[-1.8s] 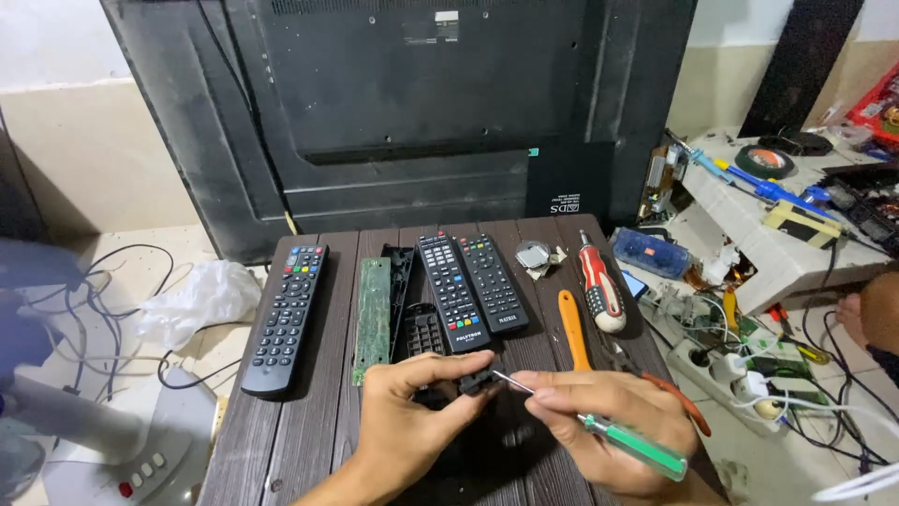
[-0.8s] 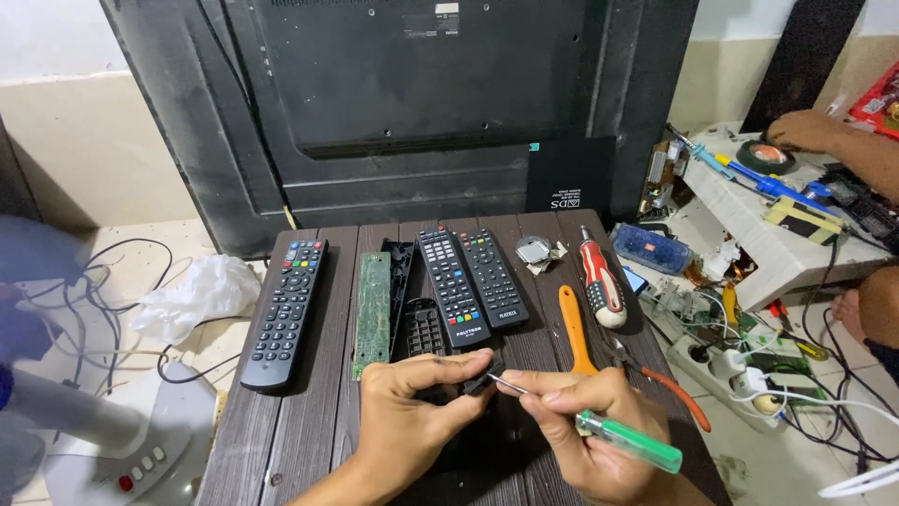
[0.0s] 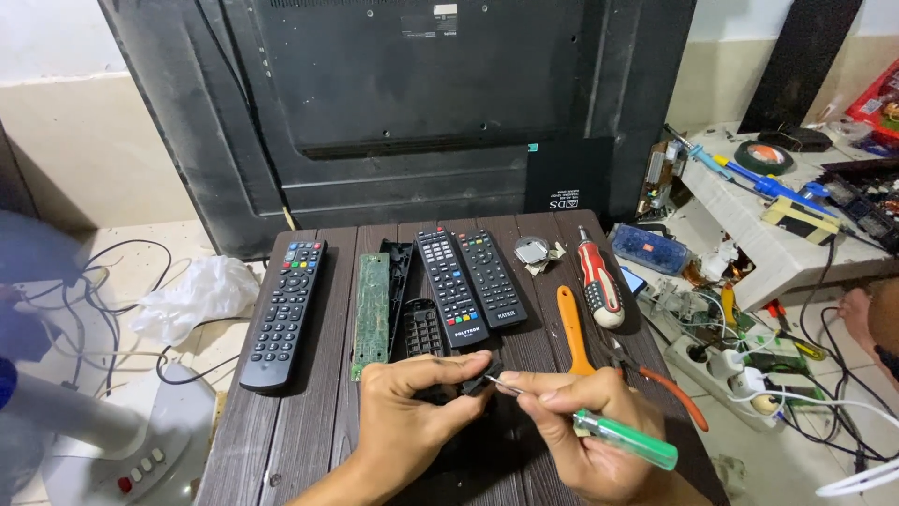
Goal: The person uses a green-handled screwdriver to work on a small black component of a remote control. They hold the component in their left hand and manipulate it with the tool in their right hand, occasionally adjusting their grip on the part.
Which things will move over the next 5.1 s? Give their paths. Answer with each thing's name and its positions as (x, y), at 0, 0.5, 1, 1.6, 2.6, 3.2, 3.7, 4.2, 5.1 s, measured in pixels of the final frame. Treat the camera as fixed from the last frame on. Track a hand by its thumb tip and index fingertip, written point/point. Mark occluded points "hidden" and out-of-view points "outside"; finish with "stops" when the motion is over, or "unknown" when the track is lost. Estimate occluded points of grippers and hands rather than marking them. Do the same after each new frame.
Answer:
green-handled screwdriver: (589, 420) (585, 418) (582, 422) (611, 410) (596, 412) (593, 411) (592, 415) (607, 407) (608, 401)
right hand: (528, 399)/(553, 404) (525, 398)/(550, 403) (525, 398)/(545, 411) (547, 383)/(575, 393) (535, 390)/(558, 399) (536, 390)/(558, 400) (534, 394)/(559, 407) (547, 387)/(570, 392) (548, 381)/(572, 387)

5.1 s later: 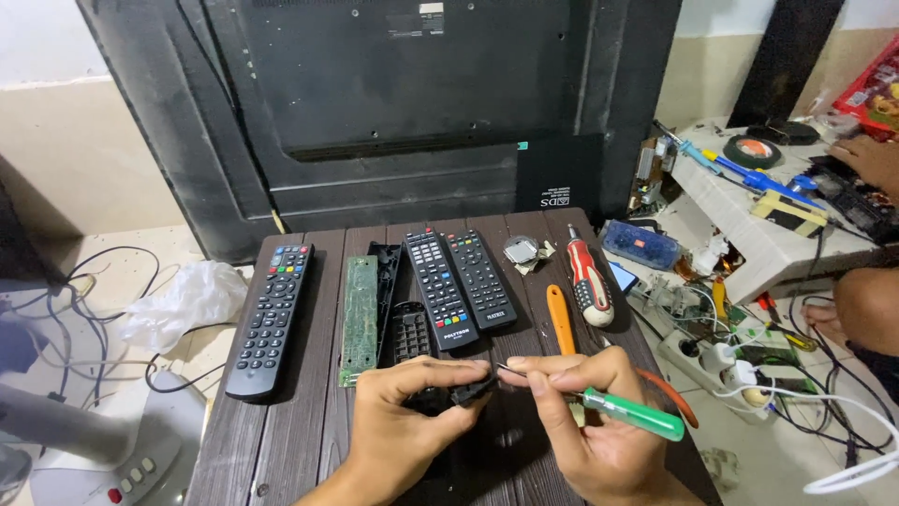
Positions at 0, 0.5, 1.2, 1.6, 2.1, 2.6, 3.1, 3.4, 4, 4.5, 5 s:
green-handled screwdriver: (596, 401) (582, 414) (590, 417) (583, 418) (594, 408) (577, 420) stops
right hand: (536, 382)/(560, 387) (523, 394)/(546, 403) (533, 392)/(553, 400) (523, 391)/(542, 407) (535, 381)/(557, 400) (520, 399)/(539, 405) (514, 405)/(532, 412) (515, 399)/(533, 410) (521, 394)/(540, 407) (513, 406)/(528, 418) (516, 401)/(535, 416)

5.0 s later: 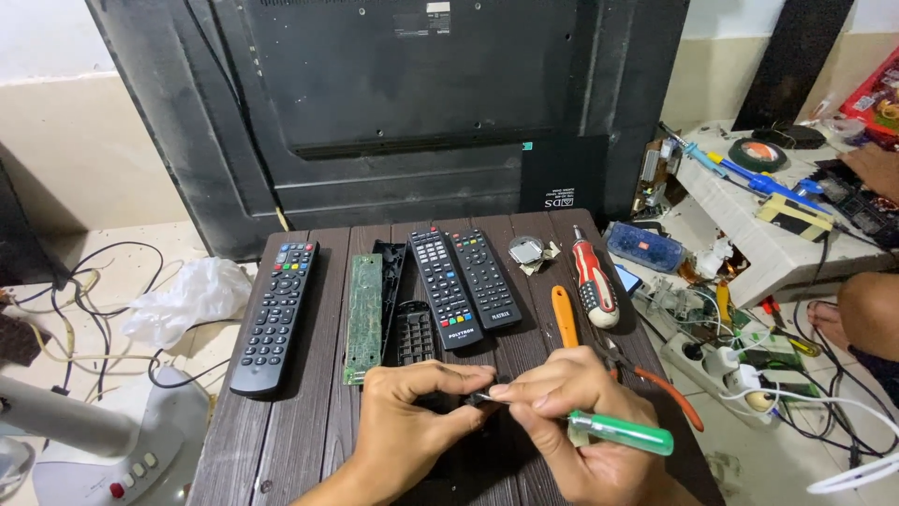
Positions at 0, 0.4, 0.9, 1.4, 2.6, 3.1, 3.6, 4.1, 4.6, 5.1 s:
green-handled screwdriver: (580, 420) (598, 413) (595, 416) (591, 417) (593, 415) (606, 420) (585, 422) (611, 412) (602, 405) (598, 407)
left hand: (488, 406)/(485, 388) (485, 406)/(483, 383) (482, 406)/(484, 384) (484, 407)/(483, 387) (483, 405)/(485, 385) (487, 404)/(484, 386) (489, 407)/(486, 389) (489, 405)/(486, 385) (496, 393)/(493, 367) (489, 393)/(492, 369)
right hand: (522, 402)/(542, 417) (542, 393)/(561, 404) (538, 392)/(555, 406) (532, 396)/(553, 412) (535, 395)/(555, 409) (545, 396)/(564, 410) (527, 404)/(549, 415) (551, 389)/(574, 400) (545, 389)/(572, 392) (540, 390)/(564, 397)

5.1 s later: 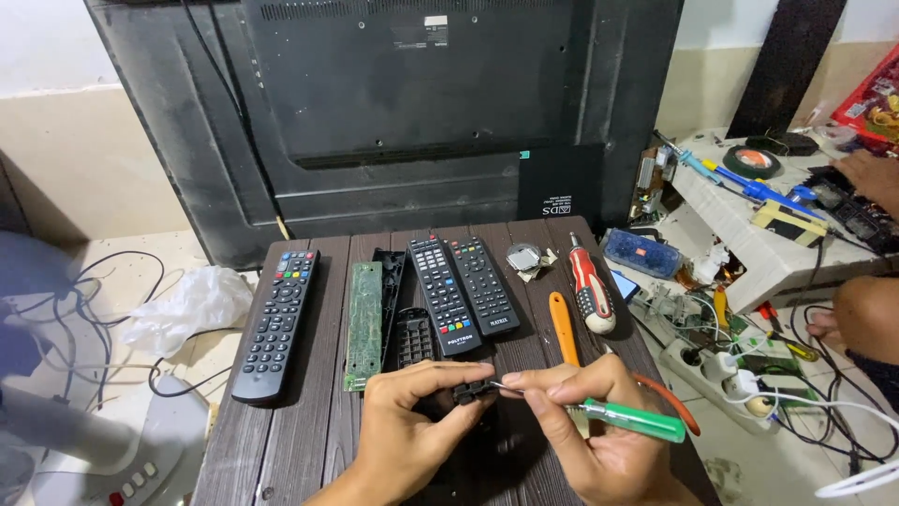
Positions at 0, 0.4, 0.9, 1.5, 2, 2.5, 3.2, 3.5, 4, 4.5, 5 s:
green-handled screwdriver: (593, 409) (597, 407) (592, 408) (605, 388) (560, 407) (557, 423) (601, 438) (590, 421) (592, 410) (585, 433) (581, 439)
left hand: (487, 397)/(490, 373) (489, 398)/(491, 372) (488, 398)/(493, 374) (489, 396)/(490, 371) (494, 402)/(493, 355) (515, 424)/(503, 364) (502, 408)/(493, 367) stops
right hand: (536, 393)/(560, 399) (540, 393)/(563, 396) (538, 390)/(561, 401) (553, 370)/(544, 350) (513, 394)/(513, 358) (506, 404)/(514, 392) (563, 415)/(540, 373) (547, 398)/(522, 377) (532, 405)/(559, 416) (523, 411)/(548, 437) (521, 418)/(551, 445)

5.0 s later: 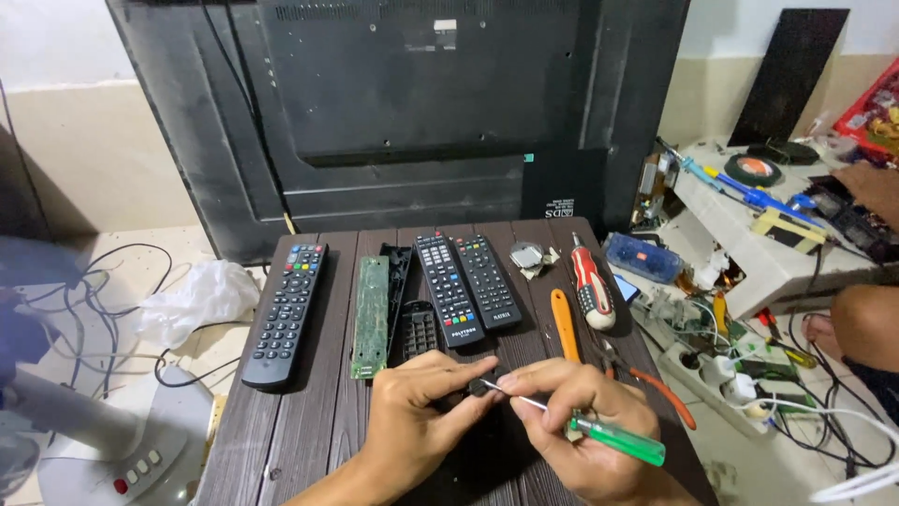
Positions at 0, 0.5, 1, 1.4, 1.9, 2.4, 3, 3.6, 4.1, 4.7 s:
green-handled screwdriver: (579, 422) (586, 417) (576, 413) (575, 412) (589, 409) (590, 407) (587, 412) (599, 406) (601, 412) (598, 403)
right hand: (521, 401)/(550, 427) (525, 399)/(555, 420) (518, 401)/(548, 419) (515, 399)/(541, 415) (534, 393)/(562, 415) (535, 390)/(566, 410) (529, 393)/(554, 418) (541, 388)/(567, 409) stops

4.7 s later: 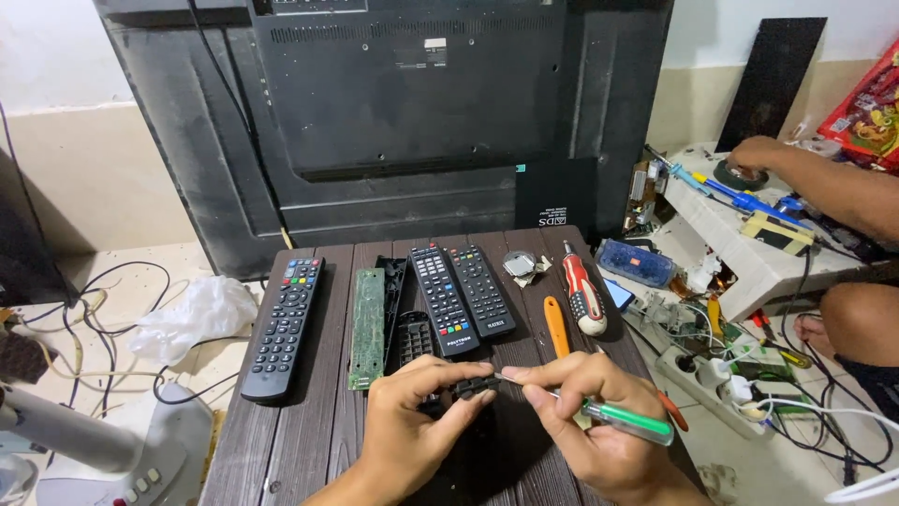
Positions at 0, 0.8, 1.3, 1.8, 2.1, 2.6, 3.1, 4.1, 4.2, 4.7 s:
green-handled screwdriver: (589, 408) (584, 405) (592, 399) (593, 396) (589, 399) (589, 399) (578, 431) (579, 421) (591, 420) (582, 419)
left hand: (490, 394)/(488, 370) (490, 396)/(487, 370) (490, 396)/(488, 371) (491, 397)/(488, 372) (491, 397)/(489, 373) (490, 395)/(487, 369) (488, 395)/(479, 346) (503, 413)/(495, 389) stops
right hand: (534, 391)/(561, 416) (531, 395)/(559, 412) (538, 390)/(566, 406) (541, 389)/(572, 402) (538, 390)/(567, 408) (537, 388)/(565, 406) (520, 404)/(546, 424) (516, 407)/(542, 423) (528, 404)/(553, 422) (519, 408)/(548, 424)

